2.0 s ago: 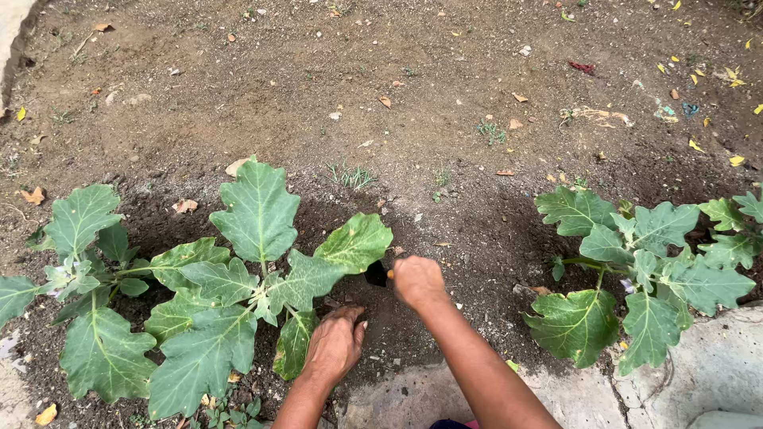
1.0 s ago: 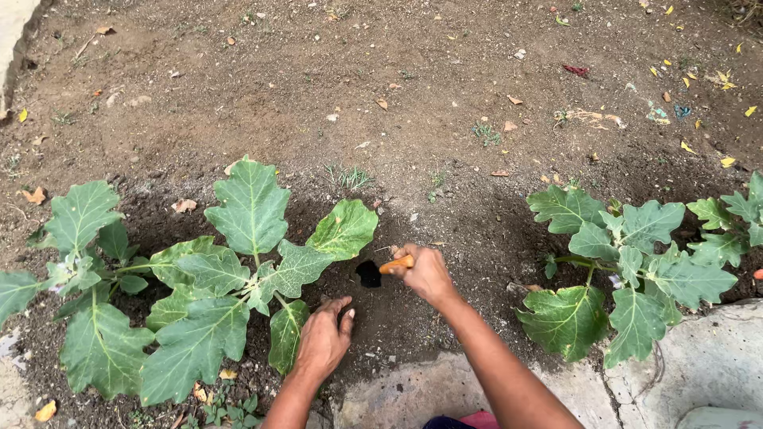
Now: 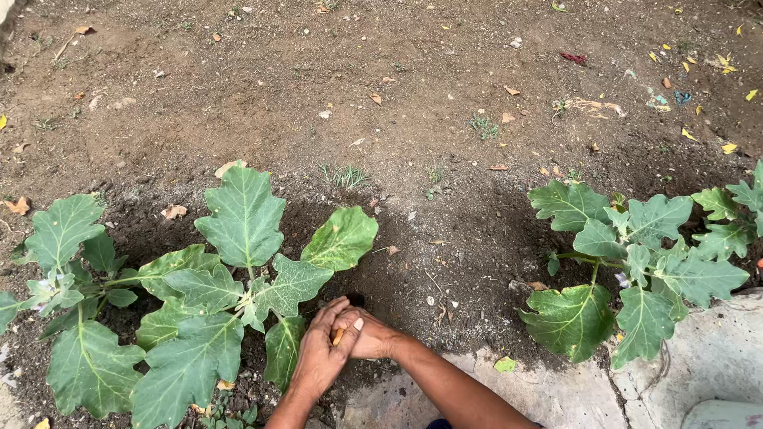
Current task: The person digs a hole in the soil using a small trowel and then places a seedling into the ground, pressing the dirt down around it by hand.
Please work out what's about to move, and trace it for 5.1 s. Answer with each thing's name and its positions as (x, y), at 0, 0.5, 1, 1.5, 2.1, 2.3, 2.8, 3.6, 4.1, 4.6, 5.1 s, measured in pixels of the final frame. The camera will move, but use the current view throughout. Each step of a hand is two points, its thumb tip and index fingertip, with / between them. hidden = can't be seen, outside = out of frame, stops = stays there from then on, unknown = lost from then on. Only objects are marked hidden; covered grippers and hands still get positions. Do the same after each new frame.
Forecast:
small trowel with orange handle and black blade: (345, 324) (358, 282) (372, 295) (374, 290) (381, 313) (384, 303) (392, 300) (404, 303) (405, 342) (403, 337) (372, 369)
left hand: (356, 326)/(347, 303) (378, 266)/(368, 254) (384, 283)/(374, 283) (397, 281)/(387, 263) (409, 315)/(399, 295) (412, 304)/(400, 288) (405, 296)/(402, 287) (414, 345)/(377, 311) (424, 353)/(423, 337) (425, 347)/(418, 341) (411, 374)/(397, 368)
right hand: (335, 349)/(342, 341) (353, 291)/(360, 289) (353, 300)/(354, 289) (350, 282)/(353, 275) (360, 311)/(364, 294) (363, 305)/(364, 297) (368, 304)/(374, 289) (389, 300)/(387, 297) (414, 344)/(420, 335) (420, 344)/(426, 329) (399, 383)/(398, 364)

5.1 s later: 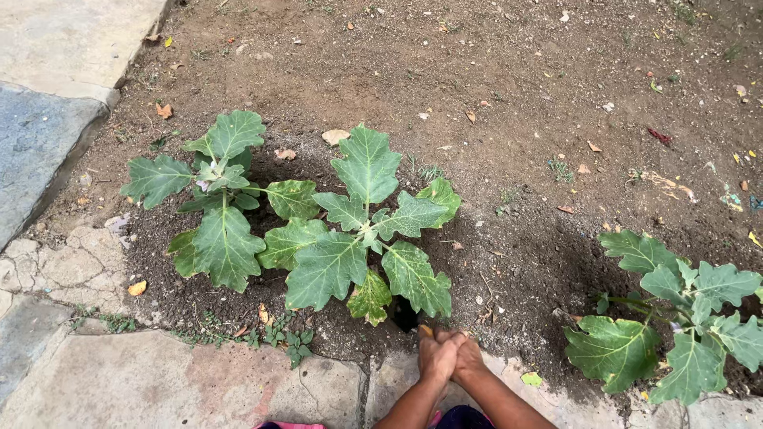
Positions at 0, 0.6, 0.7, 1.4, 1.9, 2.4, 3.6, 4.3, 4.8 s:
small trowel with orange handle and black blade: (420, 327) (416, 318) (416, 320) (417, 318) (415, 312) (434, 314) (416, 308) (401, 309) (405, 323)
left hand: (461, 336)/(445, 331) (439, 310)/(439, 319) (435, 312)/(436, 321) (428, 317)/(436, 318) (418, 318)/(429, 323) (417, 320)/(415, 325) (410, 314)/(416, 315) (399, 312)/(396, 311) (391, 315)/(400, 319)
right hand: (436, 348)/(437, 334) (432, 332)/(438, 336) (429, 342)/(436, 340) (434, 330)/(439, 339) (431, 321)/(440, 331) (455, 332)/(457, 320) (427, 313)/(432, 309) (401, 322)/(407, 321) (399, 324)/(402, 314)

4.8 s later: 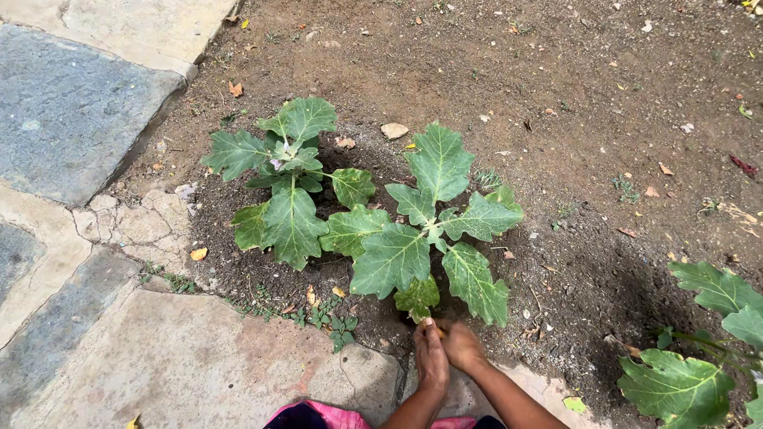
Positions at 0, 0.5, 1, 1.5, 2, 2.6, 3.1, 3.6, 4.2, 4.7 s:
small trowel with orange handle and black blade: (438, 330) (417, 313) (412, 313) (411, 312) (408, 313) (414, 293) (416, 298) (418, 303) (405, 304) (405, 301)
left hand: (425, 321)/(431, 325) (423, 315)/(420, 315) (410, 317)/(421, 319) (422, 316)/(422, 319) (413, 312)/(412, 317) (420, 293)/(407, 287) (402, 298)/(394, 298) (416, 306)/(424, 302) (404, 307)/(411, 309) (406, 312)/(411, 307)
right hand: (430, 331)/(434, 320) (429, 335)/(437, 341) (427, 323)/(426, 321) (422, 332)/(430, 339) (417, 331)/(424, 326) (420, 295)/(425, 301) (408, 298)/(407, 297) (421, 307)/(423, 300) (414, 308)/(410, 298) (412, 307)/(410, 304)

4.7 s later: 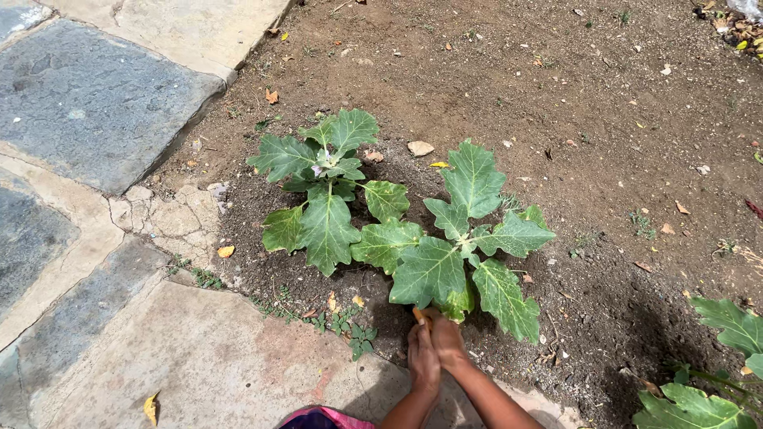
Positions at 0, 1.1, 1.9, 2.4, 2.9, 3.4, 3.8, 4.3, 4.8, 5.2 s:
small trowel with orange handle and black blade: (418, 315) (432, 320) (431, 312) (432, 304) (428, 314) (415, 314) hidden hidden hidden hidden
left hand: (420, 325)/(422, 321) (431, 327)/(433, 323) (437, 318)/(437, 309) (438, 309)/(433, 300) (435, 318)/(428, 314) (427, 319)/(414, 317) (408, 313)/(407, 306) (412, 309)/(409, 307) (419, 311)/(421, 302) (427, 312)/(423, 309)
right hand: (425, 321)/(422, 318) (431, 320)/(432, 321) (440, 318)/(437, 310) (442, 305)/(440, 306) (434, 315)/(430, 308) (425, 320)/(423, 313) (420, 313)/(417, 315) (420, 303)/(424, 302) (427, 296)/(426, 294) (430, 309)/(433, 306)

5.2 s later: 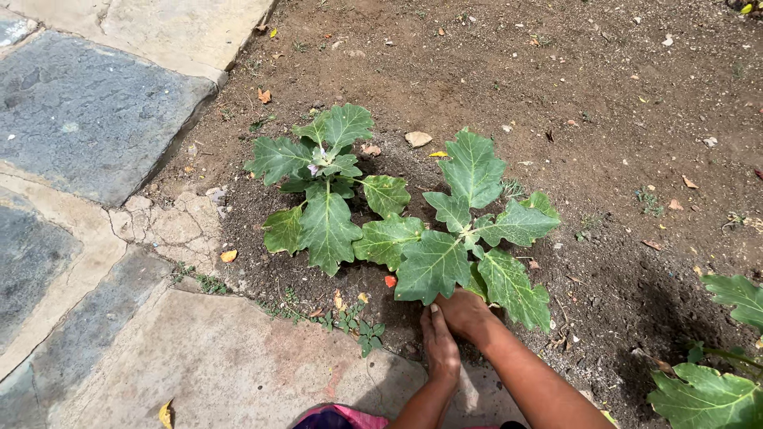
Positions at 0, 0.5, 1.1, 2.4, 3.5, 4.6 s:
small trowel with orange handle and black blade: hidden (434, 303) (440, 309) (460, 320) (471, 325) (504, 326)
left hand: (431, 308)/(427, 305) (450, 320)/(440, 308) (466, 329)/(452, 315) (491, 329)/(466, 323) (513, 347)/(483, 330) (518, 344)/(508, 327)
right hand: (435, 305)/(437, 301) (446, 318)/(437, 303) (451, 322)/(441, 306) (470, 335)/(463, 323) (476, 345)/(472, 332) (506, 338)/(508, 337)

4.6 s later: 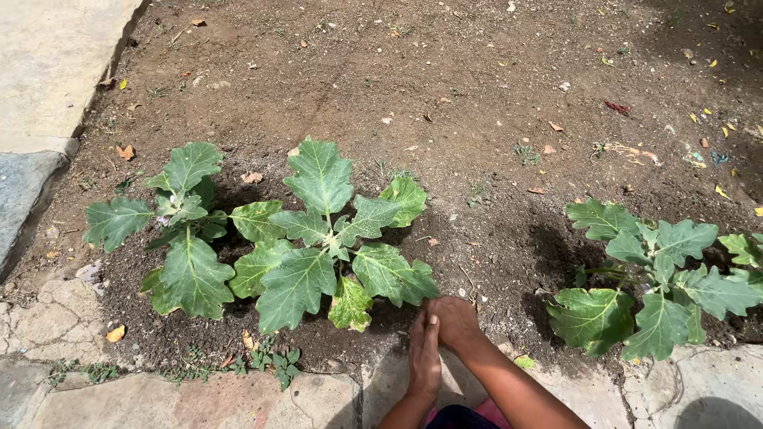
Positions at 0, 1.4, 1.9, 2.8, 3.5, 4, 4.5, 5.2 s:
small trowel with orange handle and black blade: (426, 304) hidden (422, 321) (407, 327) (412, 325) (433, 303) (425, 301) (420, 293)
left hand: (431, 319)/(427, 305) (407, 311)/(408, 303) (448, 325)/(431, 319) (435, 330)/(423, 328) (407, 319)/(412, 322) (450, 318)/(424, 304) (430, 260)/(428, 238) (392, 284)/(385, 266)
right hand: (429, 315)/(432, 313) (407, 311)/(415, 312) (431, 336)/(436, 337) (430, 333)/(417, 333) (410, 331)/(415, 341) (431, 307)/(427, 300) (424, 308)/(425, 293) (430, 306)/(429, 300)

